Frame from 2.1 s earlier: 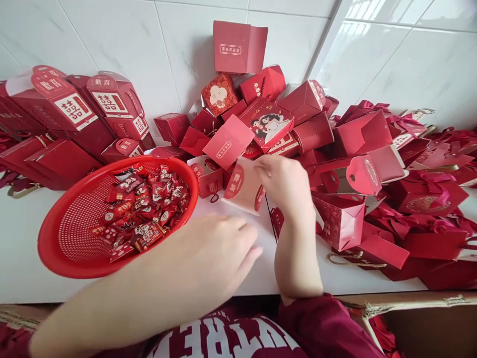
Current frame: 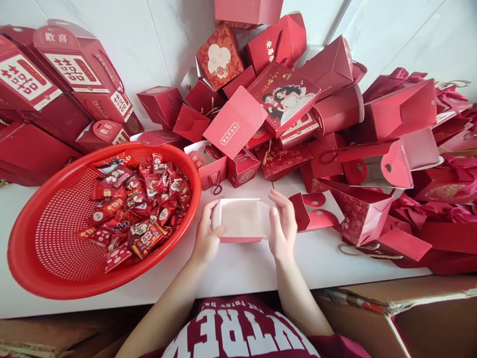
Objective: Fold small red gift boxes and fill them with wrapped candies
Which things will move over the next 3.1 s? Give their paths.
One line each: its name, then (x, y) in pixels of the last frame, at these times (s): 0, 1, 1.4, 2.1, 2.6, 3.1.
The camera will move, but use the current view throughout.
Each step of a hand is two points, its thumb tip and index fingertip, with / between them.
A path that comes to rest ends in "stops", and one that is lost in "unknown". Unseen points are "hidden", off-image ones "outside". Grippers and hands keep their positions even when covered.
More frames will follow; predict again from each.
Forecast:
small red gift box with white double-happiness label: (242, 220) (239, 216) (231, 206) (224, 208) (238, 214) (232, 202)
left hand: (225, 226)/(220, 202) (227, 229)/(219, 200) (244, 232)/(248, 229) (241, 244)/(237, 234) (244, 232)/(239, 237) (246, 228)/(244, 223)
right hand: (271, 210)/(267, 196) (252, 233)/(243, 221) (246, 213)/(236, 210) (233, 193)/(226, 187) (239, 196)/(247, 204) (171, 207)/(169, 206)

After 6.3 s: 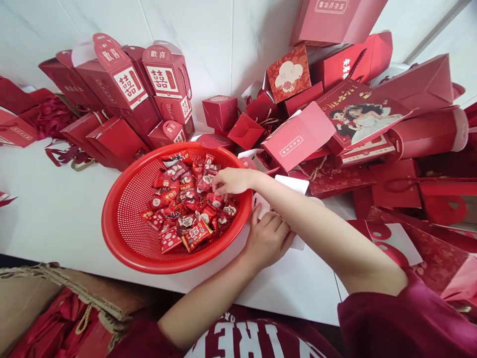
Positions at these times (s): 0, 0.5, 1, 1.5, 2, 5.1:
small red gift box with white double-happiness label: (287, 204) (287, 202) (285, 215) (289, 208) (288, 208) (293, 202)
red wrapped candy with round white logo: (216, 198) (210, 173) (301, 181) (311, 193) (304, 215) hidden
left hand: (292, 230)/(291, 228) (291, 230)/(291, 226) (299, 241)/(289, 236) (301, 237)/(294, 232) (302, 238)/(295, 233) (293, 232)/(295, 215)
right hand: (216, 193)/(216, 196) (205, 159)/(201, 169) (297, 199)/(284, 193) (315, 200)/(302, 200) (309, 203)/(307, 214) (194, 196)/(187, 200)

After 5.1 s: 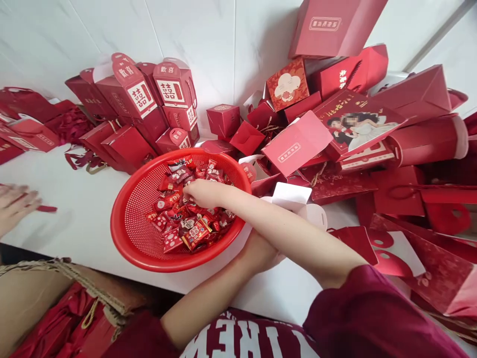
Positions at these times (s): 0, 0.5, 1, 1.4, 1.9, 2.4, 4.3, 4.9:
small red gift box with white double-happiness label: (292, 207) (296, 210) (299, 212) (287, 210) (287, 212) (295, 212) (300, 225) (288, 208)
dark red wrapped candy with white label: hidden hidden (189, 189) (417, 178) (298, 208) stops
right hand: (196, 199)/(190, 203) (194, 212)/(183, 198) (203, 186)/(193, 187) (413, 191)/(406, 181) (318, 196)/(305, 193) (337, 194)/(326, 190) (332, 235)/(318, 212) (299, 229)/(320, 204)

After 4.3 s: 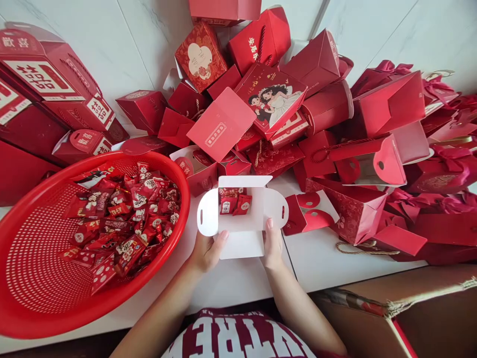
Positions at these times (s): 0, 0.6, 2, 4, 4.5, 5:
small red gift box with white double-happiness label: (242, 217) (227, 203) (225, 211) (237, 204) stops
right hand: (268, 218)/(257, 198) (240, 222)/(252, 192) (236, 203)/(233, 204) unknown

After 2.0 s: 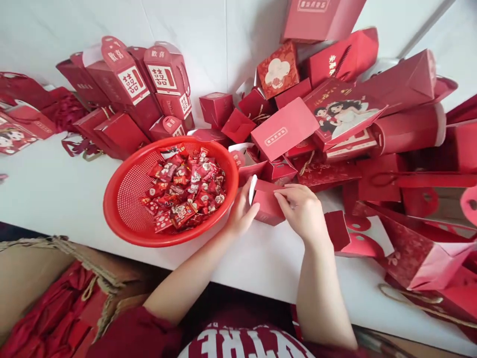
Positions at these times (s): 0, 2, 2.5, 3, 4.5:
small red gift box with white double-happiness label: (267, 202) (278, 199) (278, 198) (276, 200) (272, 204)
left hand: (260, 205)/(253, 180) (271, 209)/(276, 193) (270, 209)/(274, 193) (267, 212)/(272, 195) (249, 204)/(255, 182)

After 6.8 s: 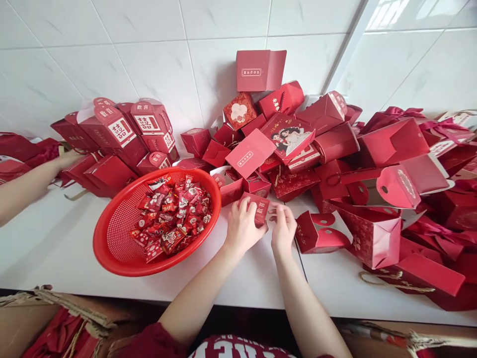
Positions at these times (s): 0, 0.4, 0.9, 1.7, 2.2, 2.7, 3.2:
small red gift box with white double-happiness label: (255, 210) (226, 203) (176, 171) (148, 154) (151, 153) stops
left hand: (263, 222)/(257, 210) (213, 189)/(217, 166) unknown
right hand: (281, 207)/(274, 207) (276, 210)/(275, 208) (271, 209)/(272, 207) (261, 211)/(261, 210) (258, 211)/(256, 211) (255, 213)/(252, 213) (248, 217)/(245, 218)

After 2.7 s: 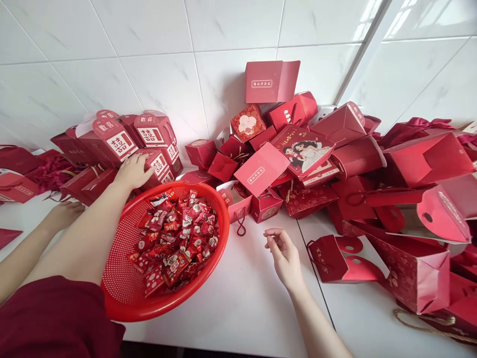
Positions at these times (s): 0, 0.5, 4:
left hand: (157, 169)/(145, 155) (166, 164)/(163, 146) unknown
right hand: (270, 236)/(266, 235) (262, 241)/(258, 240) unknown

